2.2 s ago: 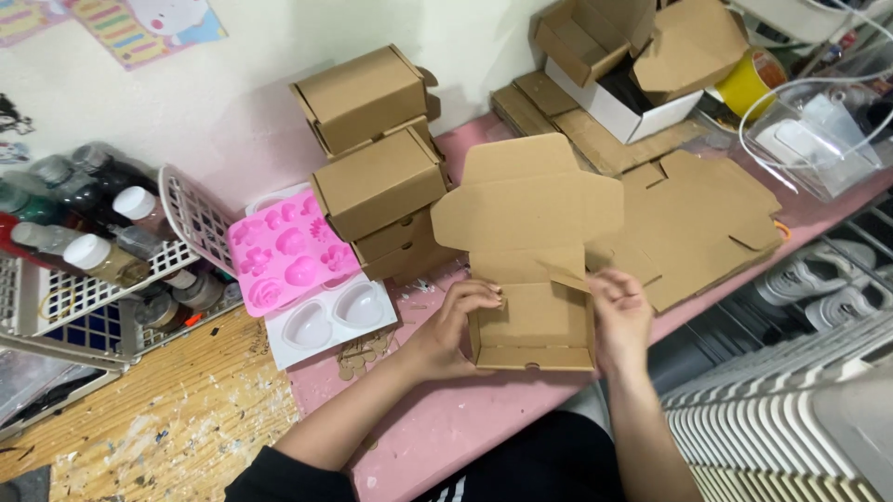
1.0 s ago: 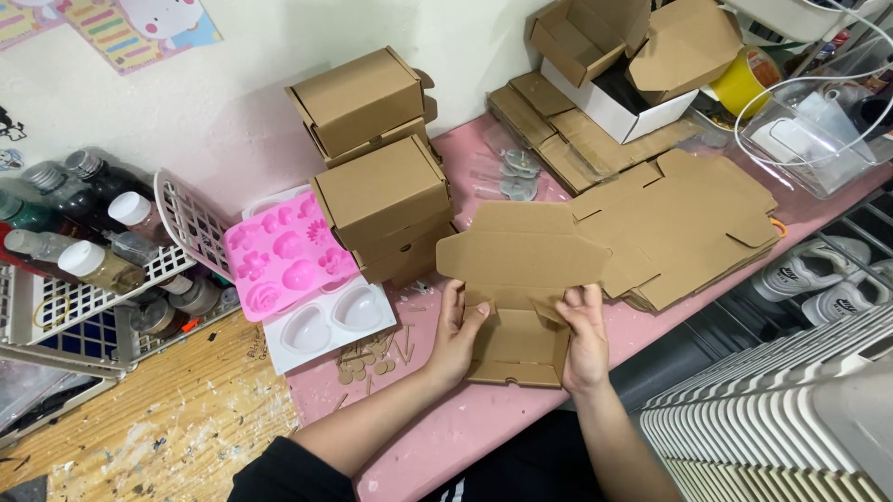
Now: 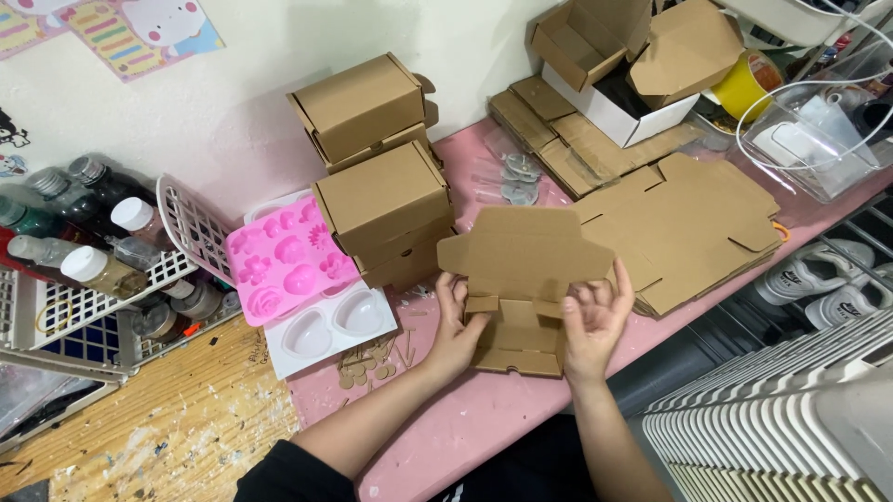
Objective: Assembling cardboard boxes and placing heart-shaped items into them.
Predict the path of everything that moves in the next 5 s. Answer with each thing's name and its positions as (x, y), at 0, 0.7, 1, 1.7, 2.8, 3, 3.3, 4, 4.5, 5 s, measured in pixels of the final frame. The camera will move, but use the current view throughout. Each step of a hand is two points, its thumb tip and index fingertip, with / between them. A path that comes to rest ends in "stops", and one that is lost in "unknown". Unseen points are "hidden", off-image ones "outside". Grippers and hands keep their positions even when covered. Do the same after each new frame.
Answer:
small brown cardboard box: (520, 312) (520, 318) (513, 317) (457, 320) (449, 308) stops
gray heart in clear bag: (520, 165) (520, 165) (520, 165) (520, 165) (517, 153) (519, 165) (511, 179) (499, 187) (510, 199) (541, 257)
left hand: (485, 318)/(459, 263) (478, 298)/(463, 289) (468, 305)/(456, 296) (474, 377)/(415, 300) (454, 365)/(400, 285) (454, 362)/(398, 284) (454, 363)/(398, 286) (456, 364)/(401, 285) stops
right hand: (566, 298)/(620, 260) (545, 298)/(571, 279) (556, 296)/(564, 283) (502, 308)/(495, 292) (528, 151)/(534, 152) (539, 156)/(533, 157) (518, 197)/(509, 193) (496, 180)/(491, 176) (509, 205)/(516, 182) (573, 241)/(563, 228)

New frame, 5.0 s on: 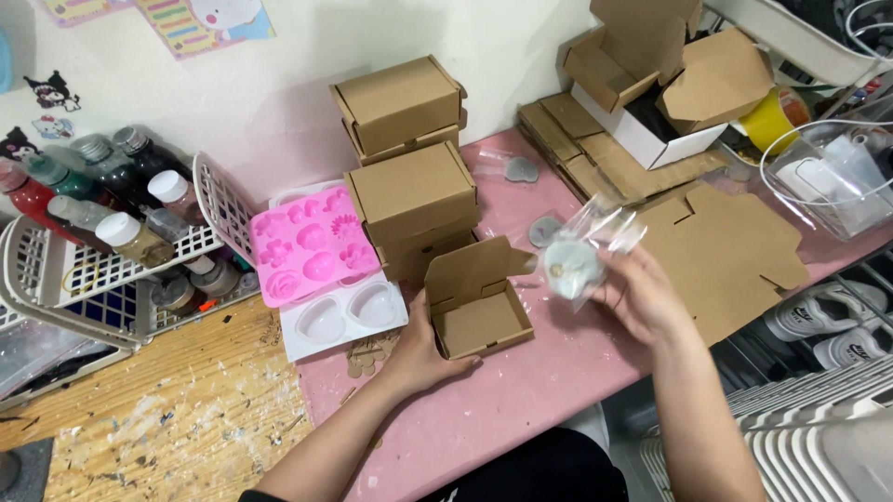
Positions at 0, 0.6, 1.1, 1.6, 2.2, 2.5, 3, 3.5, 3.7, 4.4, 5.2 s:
small brown cardboard box: (477, 307) (474, 304) (487, 299) (493, 302) (502, 306) (503, 312) (504, 317) (504, 322) (506, 322) (507, 314) (508, 314)
gray heart in clear bag: (569, 266) (492, 301) (475, 326) (479, 326) (479, 326) (479, 326) hidden hidden hidden hidden hidden
left hand: (476, 364)/(432, 281) (485, 362)/(437, 284) (487, 365)/(443, 277) (486, 368)/(444, 275) (488, 359)/(451, 277) (487, 361)/(458, 281) (489, 357)/(458, 287) (489, 375)/(479, 304) (490, 372)/(482, 304) (492, 363)/(493, 304) (503, 359)/(500, 290)
right hand: (601, 253)/(592, 240) (509, 298)/(521, 294) (497, 312)/(508, 294) (536, 295)/(558, 274) (562, 297)/(552, 286) (557, 315)/(554, 276) (553, 338)/(548, 308) (533, 366)/(530, 316) (534, 366)/(524, 312) (521, 352)/(491, 331) (509, 348)/(489, 312)

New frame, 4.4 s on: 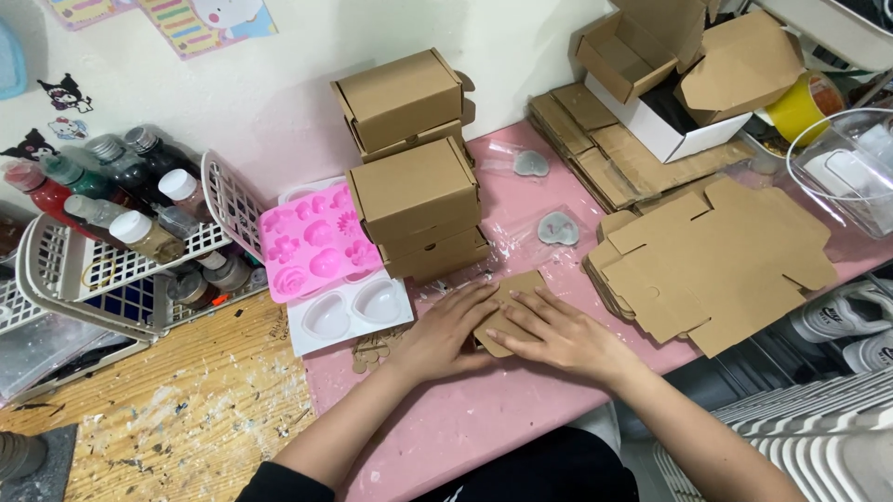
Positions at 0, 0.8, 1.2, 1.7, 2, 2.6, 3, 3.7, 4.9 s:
small brown cardboard box: (509, 312) (510, 313) (514, 312) (510, 312) (514, 312) (536, 276) (425, 146) (418, 142) (418, 142)
gray heart in clear bag: (557, 229) (557, 229) (557, 229) (557, 229) (557, 229) (557, 229) (557, 229) (557, 229) (534, 257)
left hand: (494, 362)/(495, 302) (504, 358)/(502, 288) (501, 347)/(502, 293) (503, 353)/(513, 300) (501, 362)/(511, 304) (401, 286)/(314, 244) (377, 227)/(353, 191) (409, 248)/(363, 223) (470, 356)/(428, 326)
right hand: (523, 352)/(491, 330) (512, 347)/(490, 311) (532, 337)/(524, 299) (536, 335)/(519, 307) (538, 344)/(529, 301) (557, 318)/(580, 256) (452, 179)/(461, 108) (540, 174)/(545, 149) (519, 257)/(539, 245)

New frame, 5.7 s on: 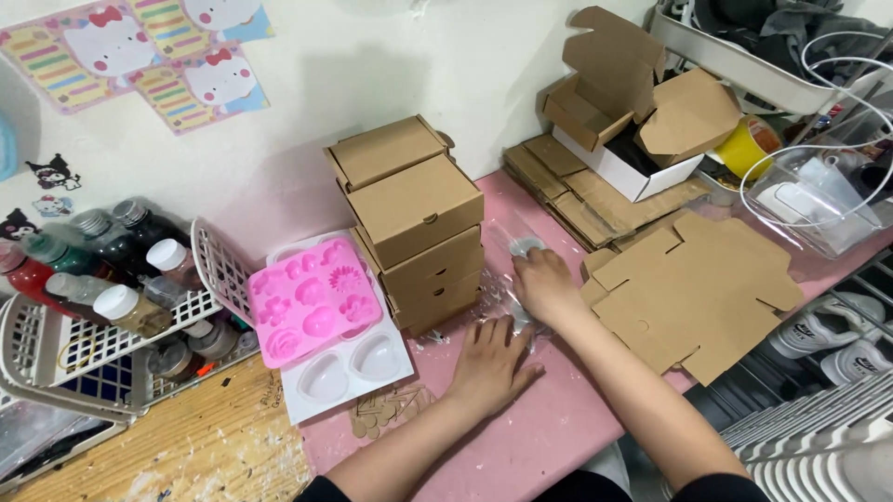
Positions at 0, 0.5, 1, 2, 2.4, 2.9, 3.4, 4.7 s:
flat cardboard box blank: (692, 293) (693, 288) (652, 330) (591, 310) (569, 311) (555, 323) (608, 321) (592, 365)
left hand: (541, 369)/(524, 325) (542, 364)/(531, 324) (551, 358)/(553, 341) (486, 338)/(487, 299) (505, 340)/(499, 321) (523, 360)/(510, 315) (496, 355)/(499, 348) (484, 422)/(499, 313)
right hand: (516, 278)/(518, 265) (591, 327)/(609, 296) (584, 365)/(570, 344) (662, 331)/(679, 314) (643, 334)/(661, 329) (587, 372)/(620, 317) (699, 426)/(689, 356) (634, 331)/(632, 315)

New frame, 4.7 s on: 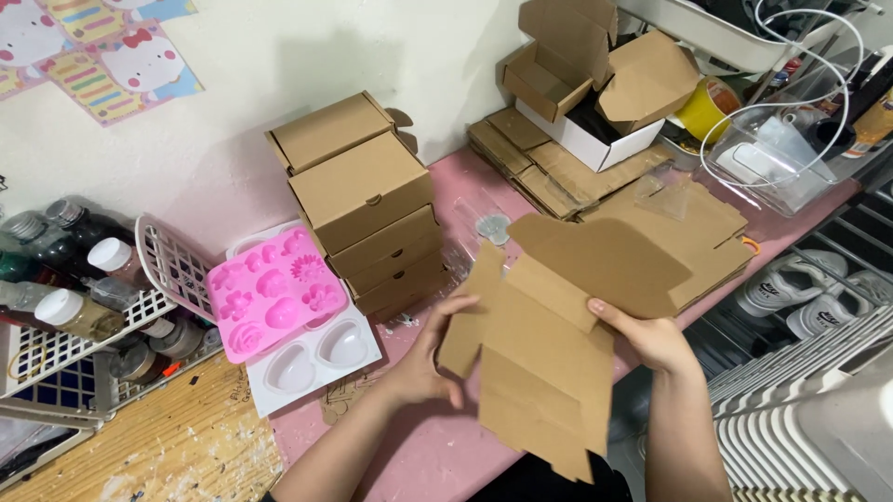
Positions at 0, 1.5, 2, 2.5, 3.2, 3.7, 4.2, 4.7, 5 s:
flat cardboard box blank: (551, 342) (527, 333) (538, 334) (527, 335) (521, 342) (528, 338) (508, 315) (458, 283) (446, 280)
left hand: (444, 406)/(461, 295) (453, 350)/(437, 337) (477, 357)/(455, 347) (495, 383)/(486, 339) (498, 390)/(504, 337) (492, 394)/(487, 352) (483, 390)/(465, 345) (422, 360)/(381, 314) (435, 366)/(390, 331)
right hand: (600, 303)/(598, 288) (639, 410)/(613, 283) (622, 403)/(606, 353) (559, 387)/(584, 346) (594, 315)/(586, 306) (599, 306)/(579, 300) (534, 303)/(532, 285) (503, 328)/(491, 304) (557, 342)/(543, 311)

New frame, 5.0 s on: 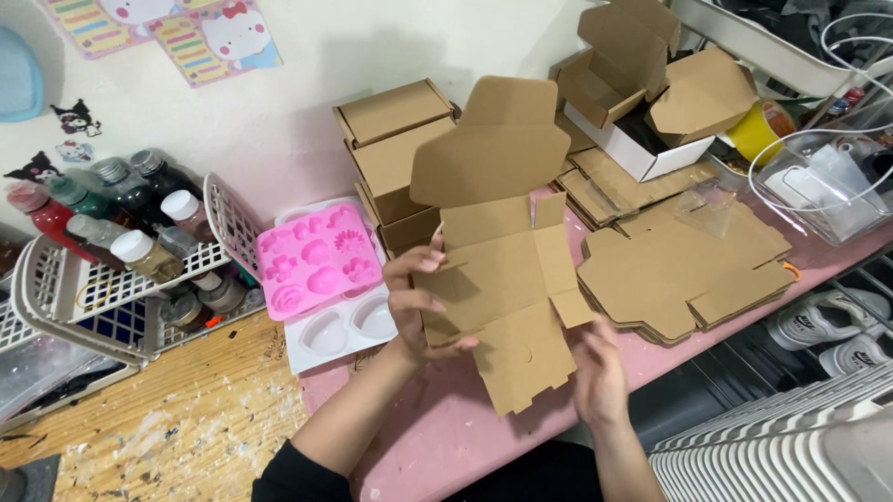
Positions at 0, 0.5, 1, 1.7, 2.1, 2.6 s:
flat cardboard box blank: (495, 258) (501, 269) (465, 259) (493, 263) (566, 258) (645, 333)
left hand: (476, 340)/(436, 301) (511, 389)/(466, 365) (465, 356)/(418, 331) (478, 379)/(429, 339) (525, 340)/(470, 260) (535, 362)/(532, 315)
right hand: (589, 337)/(578, 306) (539, 355)/(524, 336) (534, 346)/(509, 342) (606, 328)/(547, 317) (585, 311)/(587, 284) (593, 316)/(598, 291)

